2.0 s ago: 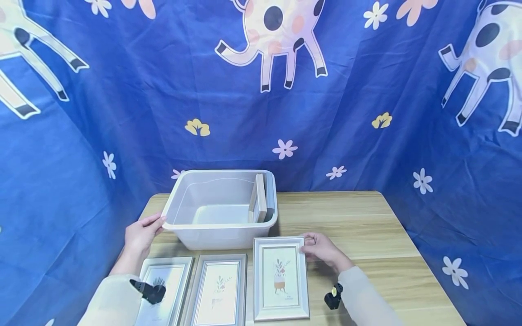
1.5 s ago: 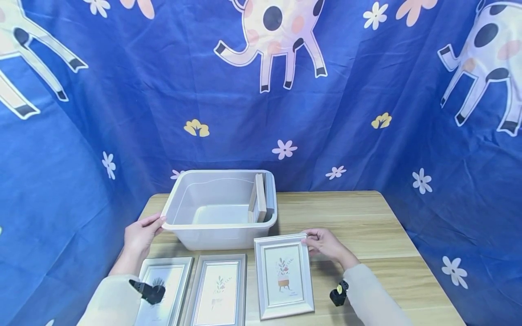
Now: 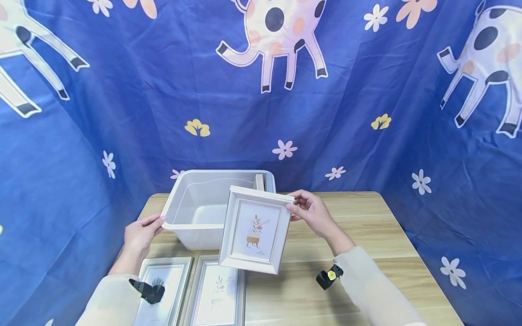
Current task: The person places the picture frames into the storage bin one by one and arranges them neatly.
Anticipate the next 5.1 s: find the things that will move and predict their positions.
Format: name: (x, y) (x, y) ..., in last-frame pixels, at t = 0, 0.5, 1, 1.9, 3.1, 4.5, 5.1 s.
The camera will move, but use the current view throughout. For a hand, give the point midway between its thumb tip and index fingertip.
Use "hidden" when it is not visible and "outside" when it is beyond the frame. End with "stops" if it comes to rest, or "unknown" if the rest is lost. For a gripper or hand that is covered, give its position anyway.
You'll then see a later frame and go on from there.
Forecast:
white picture frame with potted plant print: (255, 231) (242, 194) (242, 176) (239, 192) (243, 195) (253, 196) (252, 196)
right hand: (273, 203) (266, 186) (259, 179) (236, 202) (233, 211) (238, 213) (239, 213)

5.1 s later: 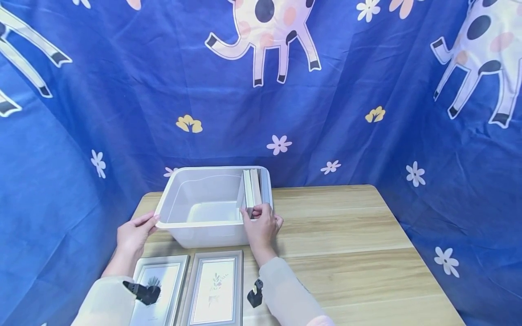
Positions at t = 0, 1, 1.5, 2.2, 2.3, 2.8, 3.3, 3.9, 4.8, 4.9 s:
left hand: (143, 215) (144, 216) (142, 216) (142, 216) (142, 216) (141, 216) (141, 216) (141, 216) (127, 219) (124, 223)
right hand: (234, 210) (245, 194) (255, 190) (260, 200) (260, 201) (257, 205) stops

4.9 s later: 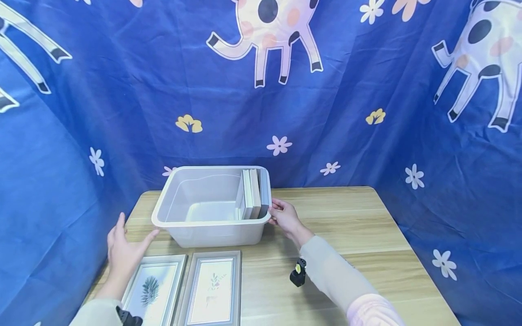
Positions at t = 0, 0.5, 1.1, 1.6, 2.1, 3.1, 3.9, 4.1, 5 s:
light blue picture frame with leaf print: (151, 291) (151, 291) (151, 291) (151, 291) (151, 291) (142, 288) (138, 264) (132, 258) (110, 209)
left hand: (122, 224) (125, 245) (144, 255) (153, 256) (155, 259) (149, 254) (136, 248) (131, 246) (107, 209)

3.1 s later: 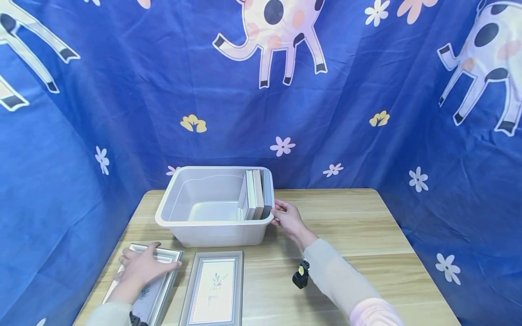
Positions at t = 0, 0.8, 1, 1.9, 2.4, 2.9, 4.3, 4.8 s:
light blue picture frame with leaf print: (144, 286) (142, 262) (136, 256) (116, 207) (126, 177) (169, 165) (228, 191) (233, 192)
left hand: (152, 252) (139, 247) (135, 245) (112, 207) (123, 179) (167, 172) (219, 197) (223, 200)

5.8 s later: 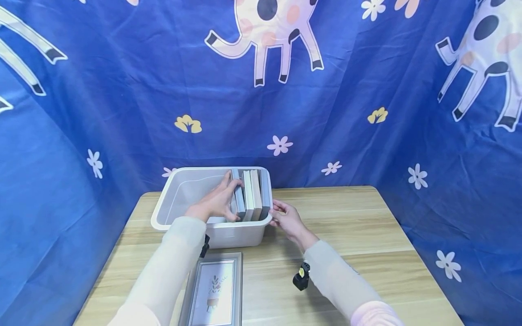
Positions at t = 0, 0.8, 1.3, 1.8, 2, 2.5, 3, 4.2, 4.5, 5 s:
left hand: (227, 203) (227, 204) (226, 200) (223, 196) (218, 196) (200, 211) (190, 234) (202, 254) (207, 254) (209, 255)

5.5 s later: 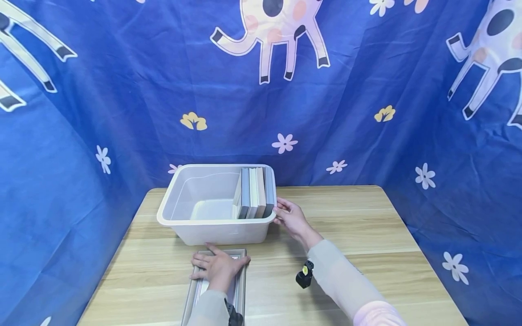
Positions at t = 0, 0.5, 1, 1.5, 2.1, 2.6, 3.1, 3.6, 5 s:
gray picture frame with potted plant print: (216, 289) (214, 291) (209, 290) (203, 286) (196, 270) (170, 257) (137, 241) (114, 222) (189, 171)
left hand: (212, 252) (215, 255) (217, 253) (210, 245) (196, 240) (167, 238) (136, 221) (117, 204) (188, 179)

